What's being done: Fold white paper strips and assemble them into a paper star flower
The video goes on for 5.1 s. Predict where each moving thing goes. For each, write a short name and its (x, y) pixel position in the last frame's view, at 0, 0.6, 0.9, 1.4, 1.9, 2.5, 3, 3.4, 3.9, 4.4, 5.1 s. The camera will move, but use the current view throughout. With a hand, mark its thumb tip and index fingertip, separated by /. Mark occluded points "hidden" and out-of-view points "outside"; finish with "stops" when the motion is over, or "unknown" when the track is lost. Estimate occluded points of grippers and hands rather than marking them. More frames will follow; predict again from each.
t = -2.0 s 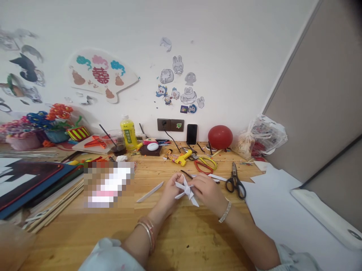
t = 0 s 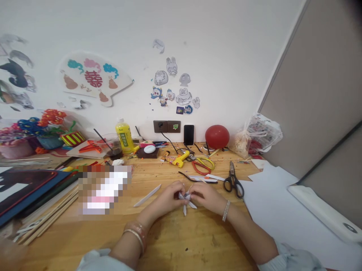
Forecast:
white paper star flower: (186, 199) (187, 197) (186, 197) (188, 192) (189, 178) (191, 179) (192, 180) (193, 180) (192, 180) (190, 183) (189, 184)
left hand: (190, 201)/(185, 200) (188, 202)/(188, 189) (182, 185)/(183, 188) (185, 186)/(185, 187) (189, 184)/(183, 185) (192, 185)/(192, 194) (193, 186)/(193, 195) (193, 187)/(193, 196) (194, 186)/(194, 196) (191, 185)/(190, 195) (193, 187)/(191, 195)
right hand: (190, 197)/(188, 199) (192, 193)/(189, 195) (191, 191)/(187, 194) (194, 191)/(187, 189) (191, 184)/(191, 184) (193, 185)/(191, 185) (195, 182)/(196, 186) (194, 185)/(194, 185) (195, 185)/(195, 187) (194, 184)/(193, 183) (196, 180)/(194, 184)

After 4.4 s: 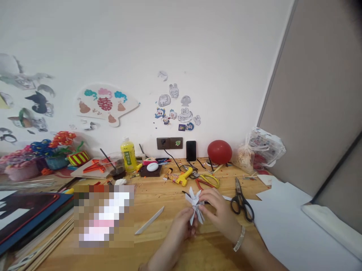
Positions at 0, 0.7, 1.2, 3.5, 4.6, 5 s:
white paper star flower: (195, 205) (194, 206) (196, 211) (195, 217) (200, 227) (200, 227)
thin wooden stick: hidden hidden hidden hidden (201, 204) (197, 210)
left hand: (196, 207)/(196, 219) (199, 209)/(197, 218) (180, 203)/(179, 201) (191, 222)/(193, 209) (192, 216)/(196, 216) (195, 215)/(190, 205)

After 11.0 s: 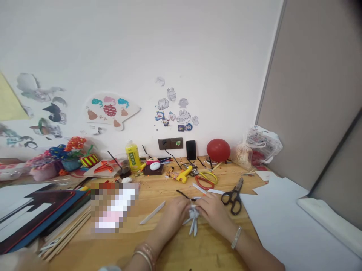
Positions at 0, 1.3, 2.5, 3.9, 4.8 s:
white paper star flower: (193, 215) (193, 217) (195, 216) (198, 212) (197, 209)
thin wooden stick: (194, 205) (209, 198) stops
left hand: (190, 207)/(192, 205) (198, 224)/(193, 213) (197, 222)/(197, 212) (196, 222)/(195, 224) (194, 222)/(195, 229)
right hand: (196, 204)/(198, 209) (195, 217)/(193, 215) (198, 220)/(196, 211) (196, 218)/(195, 209) (197, 213)/(196, 207)

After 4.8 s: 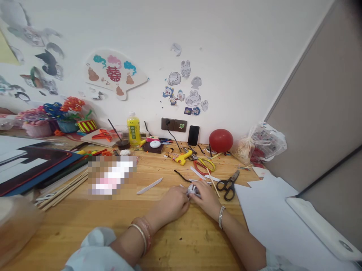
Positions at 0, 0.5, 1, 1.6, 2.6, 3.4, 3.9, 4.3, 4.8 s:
white paper star flower: (192, 190) (189, 192) (190, 191) (187, 191) (187, 192) (188, 190) (194, 182) (193, 192) (191, 194)
left hand: (188, 200)/(187, 206) (189, 200)/(189, 187) (189, 198)/(191, 191) (186, 197)/(188, 190) (188, 194)/(190, 189) (182, 191)/(185, 190) (181, 184)/(185, 184) (187, 184)/(189, 179) (191, 186)/(190, 184)
right hand: (190, 193)/(190, 188) (191, 199)/(188, 187) (191, 196)/(191, 191) (191, 195)/(189, 192) (190, 196)/(189, 191) (197, 190)/(194, 184) (204, 177)/(200, 176) (197, 183)/(195, 182) (195, 187)/(192, 182)

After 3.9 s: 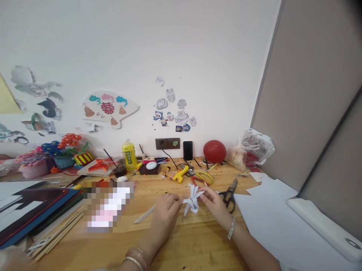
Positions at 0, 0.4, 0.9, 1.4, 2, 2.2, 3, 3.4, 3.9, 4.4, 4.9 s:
white paper star flower: (192, 200) (192, 211) (191, 214) (191, 213) (190, 220) (190, 219) (191, 215) (190, 216) (196, 203) (201, 205) (199, 209)
left hand: (180, 205)/(183, 204) (185, 204)/(187, 198) (189, 205)/(189, 203) (188, 202)/(187, 200) (190, 207)/(190, 204) (190, 207)/(191, 210) (191, 209)/(191, 202) (192, 207)/(188, 204) (191, 209)/(190, 201) (195, 218)/(194, 203) (185, 214)/(194, 208)
right hand: (200, 194)/(198, 193) (195, 201)/(193, 200) (194, 206)/(190, 201) (194, 205)/(190, 200) (190, 209)/(193, 210) (191, 207)/(193, 209) (192, 207)/(189, 201) (191, 206)/(190, 201) (198, 194)/(200, 197) (198, 200)/(198, 200) (198, 196)/(197, 196)

